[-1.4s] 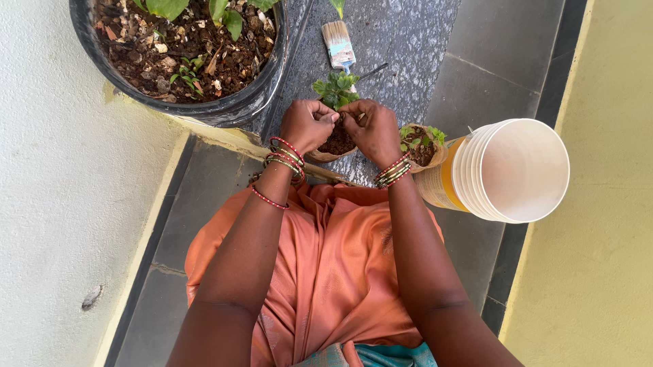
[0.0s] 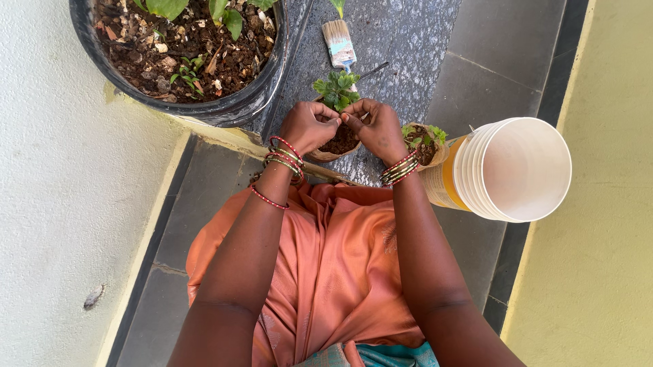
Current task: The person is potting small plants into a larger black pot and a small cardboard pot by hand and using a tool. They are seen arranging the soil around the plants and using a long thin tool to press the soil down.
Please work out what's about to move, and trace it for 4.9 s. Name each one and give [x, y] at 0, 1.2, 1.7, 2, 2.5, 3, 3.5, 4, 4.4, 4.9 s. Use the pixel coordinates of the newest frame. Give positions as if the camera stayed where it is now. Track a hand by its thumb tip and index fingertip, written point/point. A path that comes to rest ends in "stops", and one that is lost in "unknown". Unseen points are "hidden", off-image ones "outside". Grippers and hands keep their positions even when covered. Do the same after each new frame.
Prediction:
left hand: [339, 123]/[333, 124] [346, 111]/[338, 115] [335, 129]/[326, 130] [329, 119]/[334, 119] [335, 117]/[329, 112] [338, 113]/[335, 115] [333, 97]/[336, 98] [324, 98]/[325, 99] [323, 113]/[326, 111] [313, 93]/[316, 115]
right hand: [344, 118]/[346, 115] [391, 78]/[389, 73] [351, 127]/[349, 122] [351, 112]/[349, 107] [339, 120]/[340, 113] [342, 112]/[342, 106] [346, 91]/[345, 86] [352, 98]/[349, 90] [357, 117]/[349, 108] [340, 146]/[341, 145]

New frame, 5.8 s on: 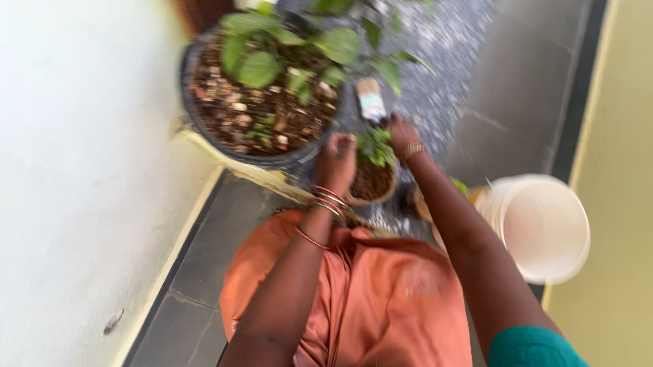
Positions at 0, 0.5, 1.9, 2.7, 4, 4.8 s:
long thin metal rod with looped end: [434, 131] [444, 132] [524, 98] [278, 116] [276, 114] [271, 135]
left hand: [351, 135]/[348, 140] [357, 134]/[356, 138] [364, 136]/[365, 141] [378, 144]/[374, 138] [382, 142]/[375, 137] [377, 140]/[371, 144]
right hand: [378, 132]/[379, 125] [423, 123]/[419, 121] [641, 140]/[586, 120] [297, 87]/[285, 86] [285, 87]/[276, 83] [296, 97]/[284, 93]

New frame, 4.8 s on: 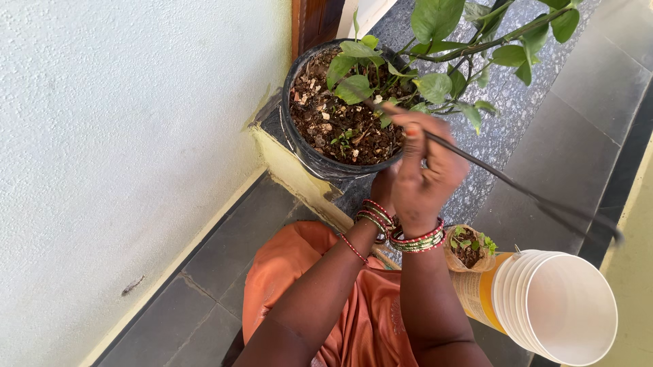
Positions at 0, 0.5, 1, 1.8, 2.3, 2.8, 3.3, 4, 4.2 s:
long thin metal rod with looped end: [471, 159] [453, 132] [487, 161] [454, 138] [481, 152] [456, 141] [474, 145] [436, 152] [428, 158]
left hand: [415, 178]/[406, 181] [416, 173]/[405, 170] [415, 163]/[405, 178] [405, 159]/[407, 177] [407, 162]/[408, 174] [411, 163]/[407, 169] [412, 164]/[403, 171] [401, 161]/[409, 160] [394, 162]/[411, 162]
right hand: [409, 126]/[396, 119] [390, 116]/[378, 114] [436, 132]/[420, 129] [384, 126]/[370, 132] [419, 134]/[398, 133] [391, 126]/[379, 126] [418, 125]/[401, 125] [377, 116]/[373, 113] [372, 113]/[368, 106]

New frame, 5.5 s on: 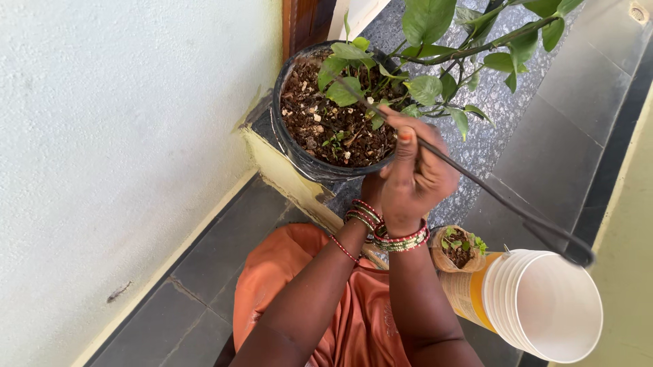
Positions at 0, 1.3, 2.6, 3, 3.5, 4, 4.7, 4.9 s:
long thin metal rod with looped end: [452, 163] [430, 150] [431, 141] [439, 141] [423, 141] [437, 90] [464, 19] [445, 36]
left hand: [404, 171]/[401, 169] [403, 173]/[399, 164] [403, 174]/[399, 172] [401, 173]/[399, 171] [400, 173]/[401, 170] [387, 226]/[388, 231] [293, 111]/[271, 83] [293, 112]/[274, 83]
right hand: [406, 133]/[395, 125] [370, 119]/[363, 115] [379, 113]/[373, 110] [388, 110]/[382, 102] [376, 108]/[375, 97] [364, 78]/[360, 77] [379, 31]/[370, 39] [360, 41]/[352, 52]

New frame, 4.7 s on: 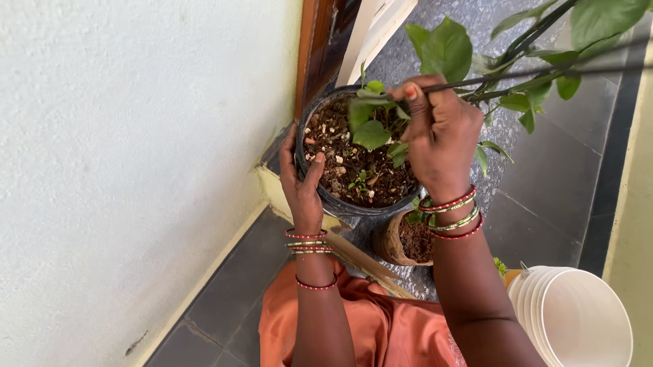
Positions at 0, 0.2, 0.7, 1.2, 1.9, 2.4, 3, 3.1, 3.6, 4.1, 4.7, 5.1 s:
long thin metal rod with looped end: [495, 79] [474, 91] [480, 113] [485, 119] [458, 164] [478, 152] [482, 153] [477, 153] [476, 153] [489, 155] [455, 176] [461, 183]
right hand: [411, 87]/[402, 93] [391, 94]/[382, 103] [417, 102]/[401, 107] [429, 96]/[421, 99] [400, 140]/[389, 139] [415, 127]/[406, 124] [426, 127]/[415, 124] [422, 128]/[411, 124] [425, 132]/[413, 130] [436, 125]/[427, 120] [403, 144]/[399, 139] [408, 155]/[397, 151]

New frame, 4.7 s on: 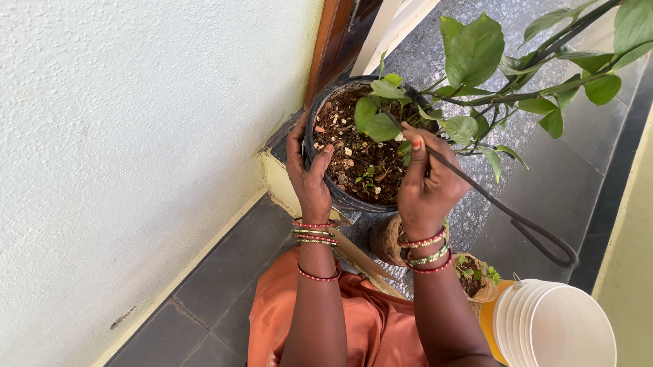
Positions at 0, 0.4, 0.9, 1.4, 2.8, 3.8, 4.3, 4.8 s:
long thin metal rod with looped end: [466, 177] [472, 185] [464, 204] [468, 206] [448, 206] [452, 209] [465, 203] [586, 251]
left hand: [327, 148]/[307, 115] [327, 148]/[308, 117] [328, 149]/[309, 117] [330, 147]/[312, 117] [325, 148]/[307, 117] [328, 148]/[310, 118] [321, 140]/[308, 115] [312, 139]/[314, 126]
right hand: [416, 139]/[413, 134] [421, 151]/[410, 146] [427, 168]/[421, 162] [430, 172]/[423, 166] [422, 172]/[420, 162] [423, 172]/[420, 164] [416, 165]/[412, 160] [566, 232]/[530, 218]

